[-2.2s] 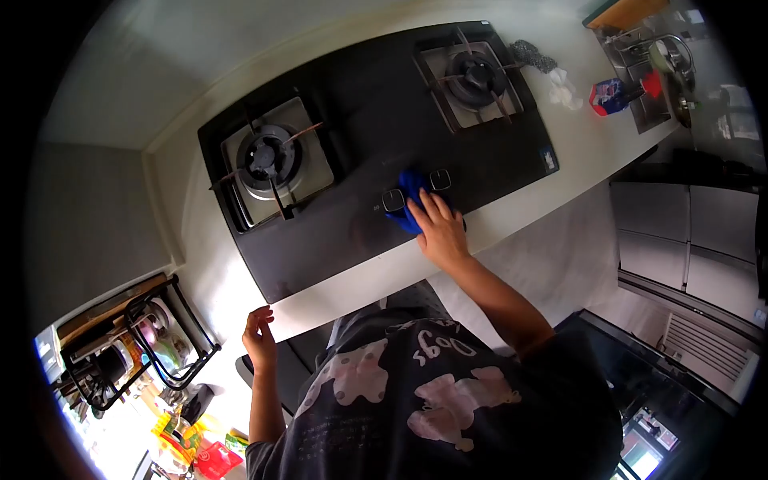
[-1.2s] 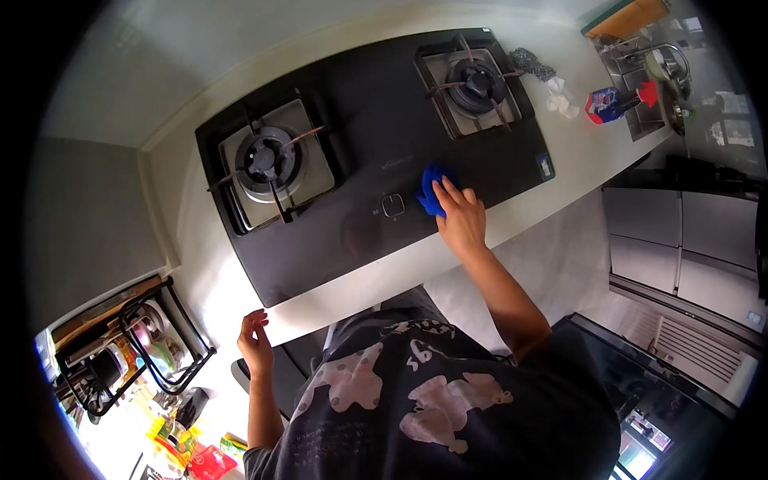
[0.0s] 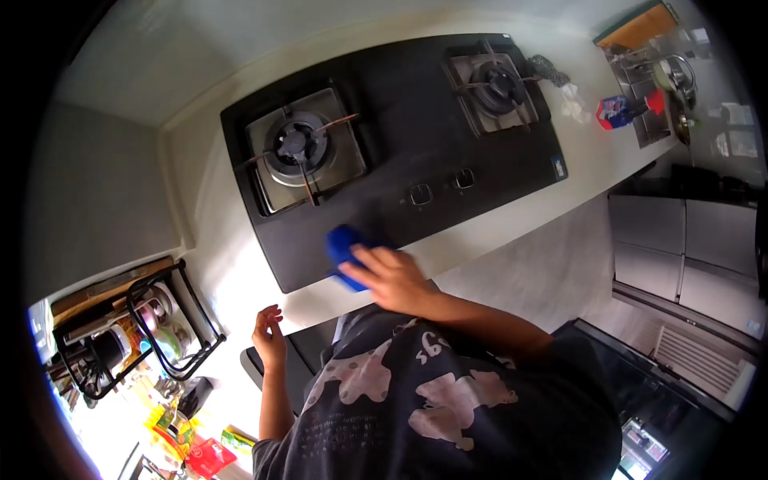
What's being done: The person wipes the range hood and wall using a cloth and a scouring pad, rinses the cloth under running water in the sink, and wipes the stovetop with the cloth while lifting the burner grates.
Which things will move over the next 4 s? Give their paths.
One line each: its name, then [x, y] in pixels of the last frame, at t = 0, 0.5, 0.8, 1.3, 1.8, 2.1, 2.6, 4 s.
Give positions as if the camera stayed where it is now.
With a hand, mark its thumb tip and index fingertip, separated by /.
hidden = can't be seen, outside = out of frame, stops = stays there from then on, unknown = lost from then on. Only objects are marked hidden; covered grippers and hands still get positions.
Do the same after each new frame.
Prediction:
blue cloth: [347, 254] [425, 223] [544, 176] [490, 174] [578, 140] [505, 155] [538, 121] [455, 84]
black burner grate: [493, 88] [493, 88] [493, 88] [493, 88] [494, 85] [505, 80] [516, 47] [483, 5]
left hand: [271, 314]/[276, 307] [286, 303]/[293, 297] [340, 318]/[343, 311] [442, 224]/[443, 214] [499, 136]/[500, 126] [514, 117]/[511, 109] [535, 50]/[521, 35] outside
right hand: [376, 284]/[351, 262] [445, 240]/[426, 225] [549, 194]/[543, 175] [503, 197]/[494, 176] [576, 158]/[580, 138] [516, 173]/[506, 158] [539, 141]/[530, 129] [460, 104]/[449, 87]

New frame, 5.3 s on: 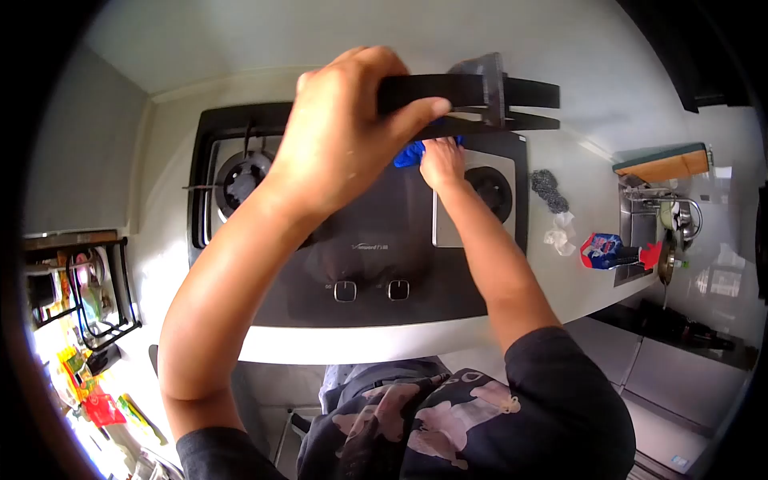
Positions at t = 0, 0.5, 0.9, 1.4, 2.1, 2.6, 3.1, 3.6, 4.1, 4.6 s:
blue cloth: [414, 152] [442, 138] [526, 152] [518, 140] [523, 162] [509, 254] [509, 255] [456, 252] [440, 254] [447, 236]
black burner grate: [470, 100] [468, 101] [503, 106] [524, 121] [520, 129] [511, 135] [515, 149] [527, 152] [510, 155] [516, 163]
steel wool scouring pad: [548, 190] [548, 190] [563, 200] [583, 226] stops
crumpled white wipe: [560, 234] [560, 234] [570, 233] [565, 254] stops
left hand: [439, 107]/[395, 86] [449, 109]/[416, 98] [474, 115]/[449, 110] [510, 131]/[485, 127] [514, 137]/[481, 131] [506, 143]/[471, 138] [512, 155]/[481, 150] [527, 170]/[493, 163] [511, 174]/[476, 166] [507, 188]/[472, 175]
right hand: [428, 154]/[423, 137] [454, 142]/[448, 122] [526, 168]/[528, 150] [517, 152]/[521, 139] [518, 176]/[521, 164] [491, 267]/[501, 253] [501, 275]/[501, 260] [457, 267]/[458, 251] [444, 279]/[442, 263] [449, 262]/[454, 238]

